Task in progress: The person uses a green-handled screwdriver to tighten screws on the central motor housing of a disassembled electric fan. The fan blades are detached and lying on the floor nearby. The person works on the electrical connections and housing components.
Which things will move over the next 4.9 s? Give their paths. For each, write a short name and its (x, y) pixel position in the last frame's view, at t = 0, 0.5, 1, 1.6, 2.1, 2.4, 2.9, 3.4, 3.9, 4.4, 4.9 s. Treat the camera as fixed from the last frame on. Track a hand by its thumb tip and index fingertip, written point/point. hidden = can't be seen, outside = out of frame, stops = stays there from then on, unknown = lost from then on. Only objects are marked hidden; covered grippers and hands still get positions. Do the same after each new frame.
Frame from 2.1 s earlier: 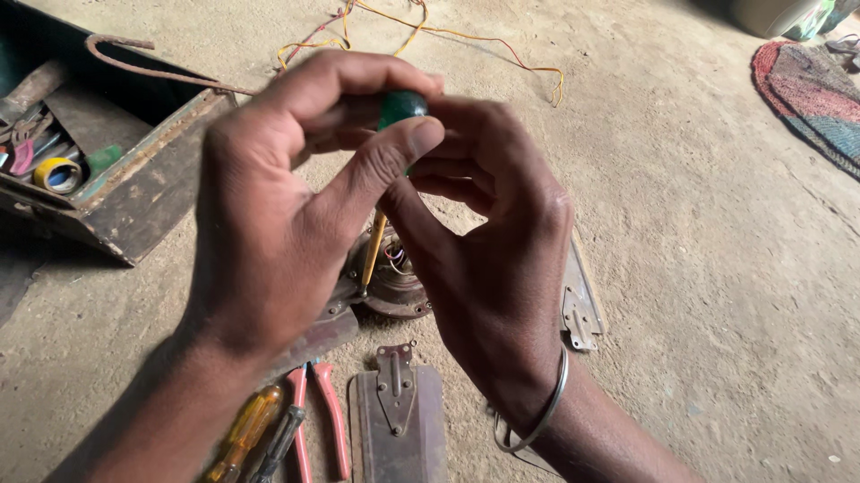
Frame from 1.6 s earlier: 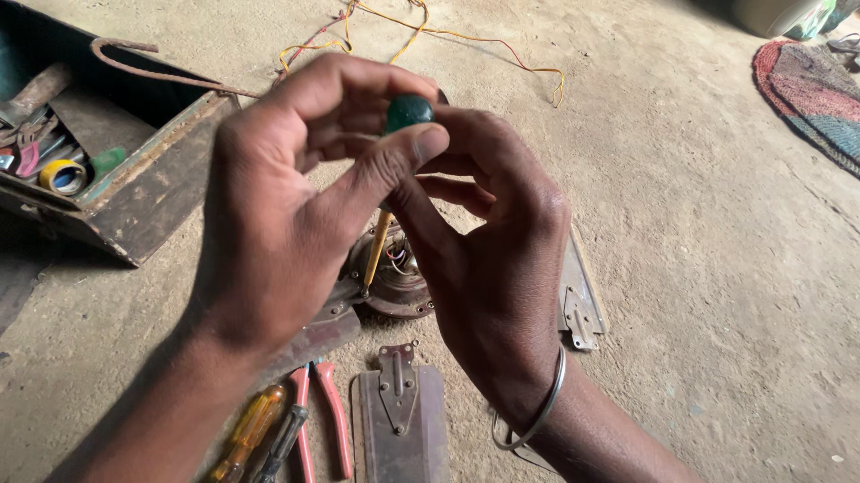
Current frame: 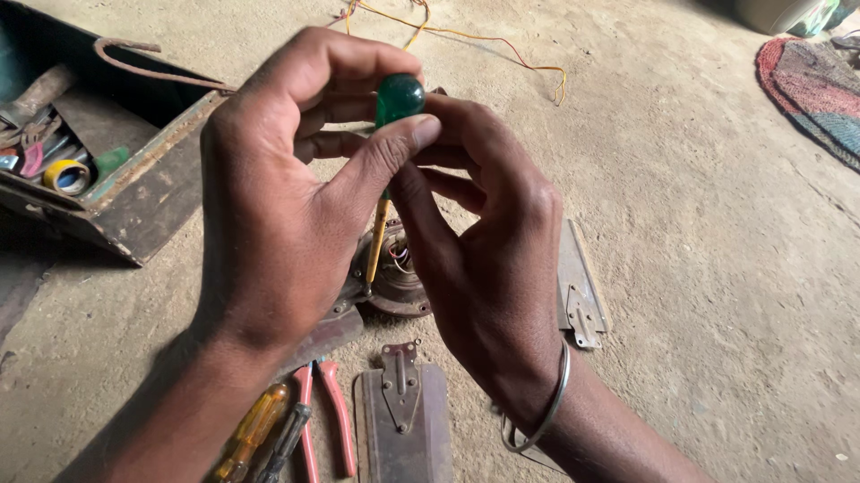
left hand: (431, 128)/(404, 87) (438, 130)/(413, 94) (440, 132)/(421, 93) (447, 119)/(414, 79) (434, 117)/(410, 86) (437, 110)/(412, 88) (445, 120)/(407, 89) (448, 129)/(414, 91) (438, 128)/(420, 87) (442, 120)/(422, 69) (430, 121)/(422, 70)
right hand: (385, 164)/(405, 116) (385, 173)/(400, 118) (389, 170)/(400, 115) (387, 172)/(398, 115) (393, 167)/(405, 109) (381, 162)/(405, 109) (379, 164)/(409, 100) (377, 177)/(414, 113) (385, 174)/(409, 101) (389, 167)/(401, 99) (392, 164)/(403, 115)

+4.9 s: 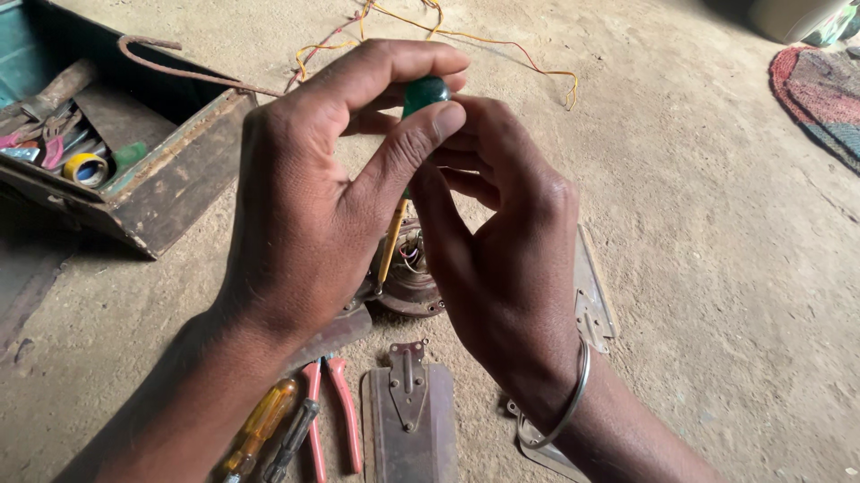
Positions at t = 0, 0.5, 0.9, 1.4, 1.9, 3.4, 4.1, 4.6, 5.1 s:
left hand: (457, 123)/(451, 73) (462, 129)/(458, 86) (460, 122)/(419, 87) (477, 118)/(435, 90) (462, 130)/(443, 88) (457, 123)/(451, 90) (476, 120)/(441, 92) (456, 124)/(440, 78) (475, 127)/(447, 90)
right hand: (415, 164)/(428, 117) (415, 161)/(438, 131) (400, 145)/(435, 110) (405, 166)/(435, 106) (418, 157)/(435, 98) (405, 165)/(426, 113) (401, 174)/(443, 113) (407, 168)/(433, 106) (410, 181)/(433, 114)

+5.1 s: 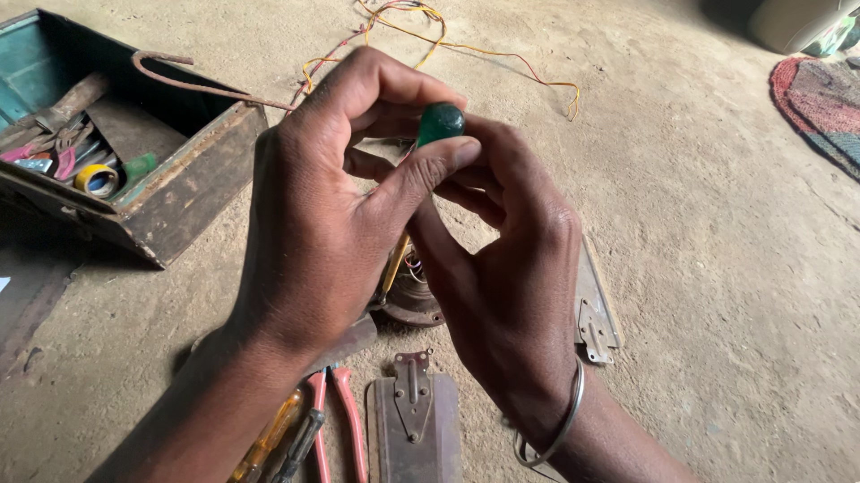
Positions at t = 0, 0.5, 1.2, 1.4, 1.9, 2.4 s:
left hand: (479, 145)/(452, 110) (483, 142)/(455, 110) (473, 148)/(448, 100) (467, 151)/(453, 100) (457, 162)/(445, 108) (467, 171)/(436, 136)
right hand: (416, 195)/(439, 131) (412, 194)/(444, 127) (419, 180)/(441, 121) (426, 192)/(446, 115) (425, 201)/(445, 137) (409, 200)/(450, 136)

